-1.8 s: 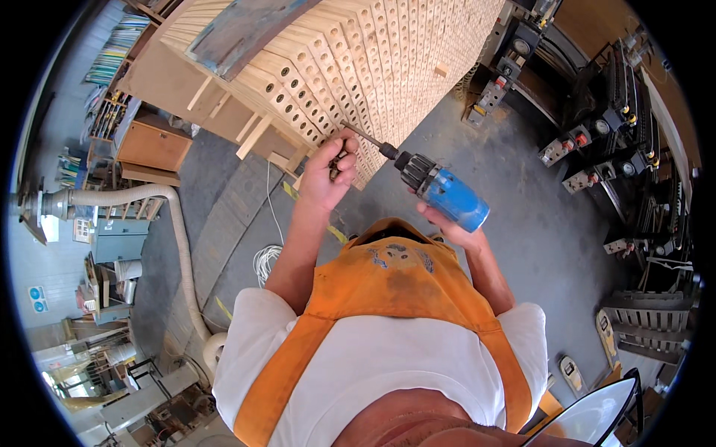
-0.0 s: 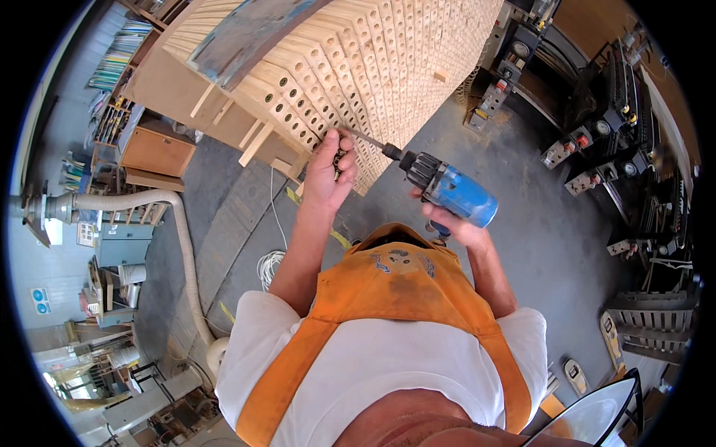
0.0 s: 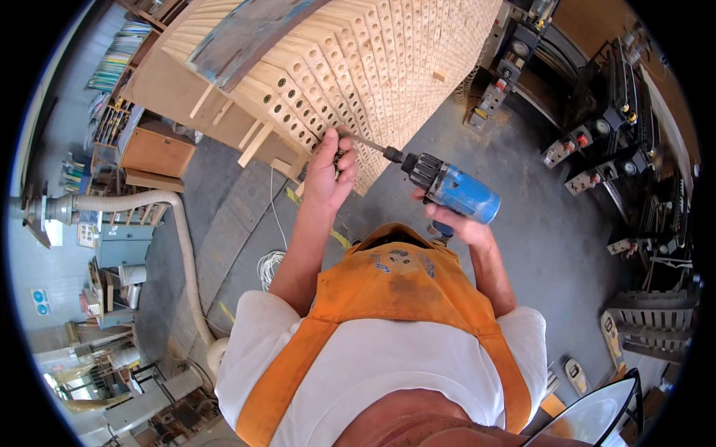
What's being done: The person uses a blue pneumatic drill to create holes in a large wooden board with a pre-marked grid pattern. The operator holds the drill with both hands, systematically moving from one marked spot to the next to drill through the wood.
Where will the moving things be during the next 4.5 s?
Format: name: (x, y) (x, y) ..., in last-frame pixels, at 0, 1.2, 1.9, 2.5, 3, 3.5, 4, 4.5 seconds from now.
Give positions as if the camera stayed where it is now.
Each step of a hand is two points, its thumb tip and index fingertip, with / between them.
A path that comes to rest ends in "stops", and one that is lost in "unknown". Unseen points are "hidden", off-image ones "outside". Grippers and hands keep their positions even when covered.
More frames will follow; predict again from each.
blue pneumatic drill: (453, 189) (437, 171) (436, 173) (464, 186) (457, 168) (445, 160) (443, 163) (475, 175)
handful of brass threaded inserts: (338, 163) (367, 183) (356, 166) (359, 136) (359, 128) (372, 168) (367, 173) (352, 153)
left hand: (328, 132)/(346, 133) (370, 156)/(384, 158) (356, 135)/(369, 135) (359, 108)/(372, 108) (350, 97)/(368, 93) (374, 142)/(386, 144) (371, 151)/(385, 147) (356, 120)/(372, 122)
right hand: (426, 210)/(424, 187) (408, 189)/(410, 171) (414, 190)/(415, 168) (440, 201)/(438, 183) (427, 184)/(425, 165) (418, 176)/(416, 159) (419, 177)/(421, 159) (452, 196)/(446, 176)

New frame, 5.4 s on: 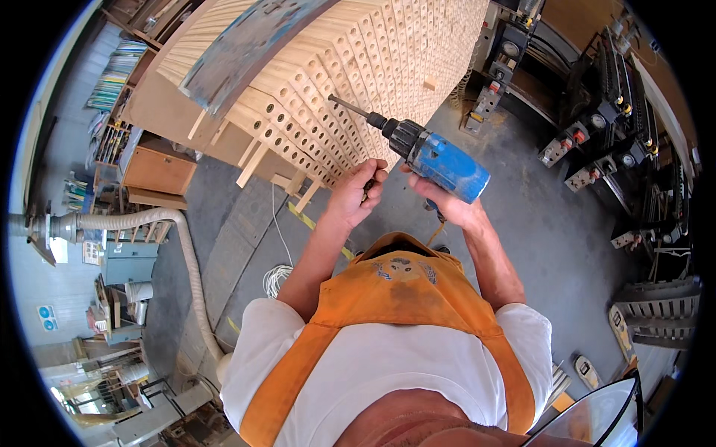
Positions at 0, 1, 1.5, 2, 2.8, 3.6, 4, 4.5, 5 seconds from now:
blue pneumatic drill: (437, 161) (464, 187) (437, 170) (432, 169) (430, 159) (437, 187) (423, 178) (421, 177) (450, 191)
handful of brass threaded inserts: (367, 188) (340, 167) (340, 150) (359, 195) (336, 154) (330, 157) (342, 176) (336, 180) (325, 165)
left hand: (369, 161)/(384, 164) (341, 133)/(356, 134) (330, 123)/(347, 111) (361, 170)/(375, 165) (330, 122)/(346, 120) (317, 127)/(336, 121) (337, 146)/(356, 142) (337, 149)/(348, 141) (317, 133)/(333, 129)
right hand: (416, 182)/(410, 163) (441, 210)/(437, 187) (408, 193)/(404, 174) (412, 193)/(406, 170) (405, 187)/(402, 165) (410, 207)/(408, 185) (398, 201)/(397, 180) (397, 200)/(396, 177) (422, 214)/(419, 191)

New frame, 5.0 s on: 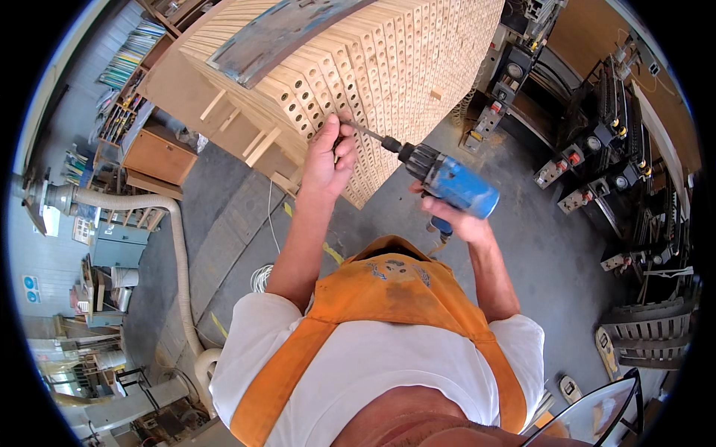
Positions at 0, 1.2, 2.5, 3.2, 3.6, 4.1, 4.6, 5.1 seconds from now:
blue pneumatic drill: (451, 182) (428, 164) (468, 180) (471, 178) (477, 173) (487, 171) (466, 192) (446, 153)
handful of brass threaded inserts: (337, 150) (375, 203) (354, 150) (360, 149) (361, 151) (372, 169) (365, 135) (351, 132)
left hand: (333, 119)/(348, 117) (373, 179)/(383, 186) (351, 125)/(369, 132) (365, 125)/(380, 127) (364, 123)/(376, 127) (376, 141)/(385, 145) (367, 105)/(378, 113) (346, 105)/(361, 99)
right hand: (424, 202)/(422, 181) (401, 184)/(402, 166) (442, 196)/(441, 177) (446, 195)/(445, 179) (459, 194)/(453, 176) (472, 197)/(462, 177) (444, 200)/(441, 183) (417, 172)/(414, 152)

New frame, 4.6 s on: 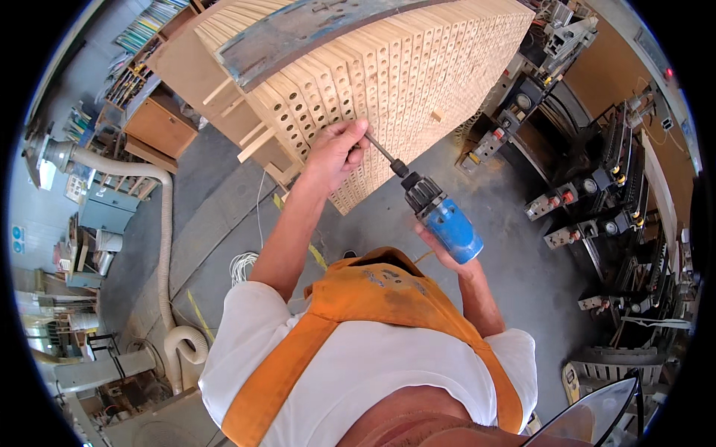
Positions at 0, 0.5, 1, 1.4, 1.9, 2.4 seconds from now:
blue pneumatic drill: (443, 220) (430, 180) (427, 178) (443, 195) (442, 183) (434, 172)
handful of brass threaded inserts: (354, 150) (341, 144) (355, 184) (329, 148) (349, 130) (362, 184)
left hand: (360, 120)/(370, 129) (340, 117)/(356, 113) (357, 156)/(369, 160) (329, 118)/(344, 118) (349, 101)/(365, 107) (373, 162)/(382, 170)
right hand: (419, 225)/(420, 207) (397, 194)/(398, 174) (396, 195)/(399, 174) (413, 210)/(415, 189) (411, 196)/(413, 177) (407, 187)/(408, 167)

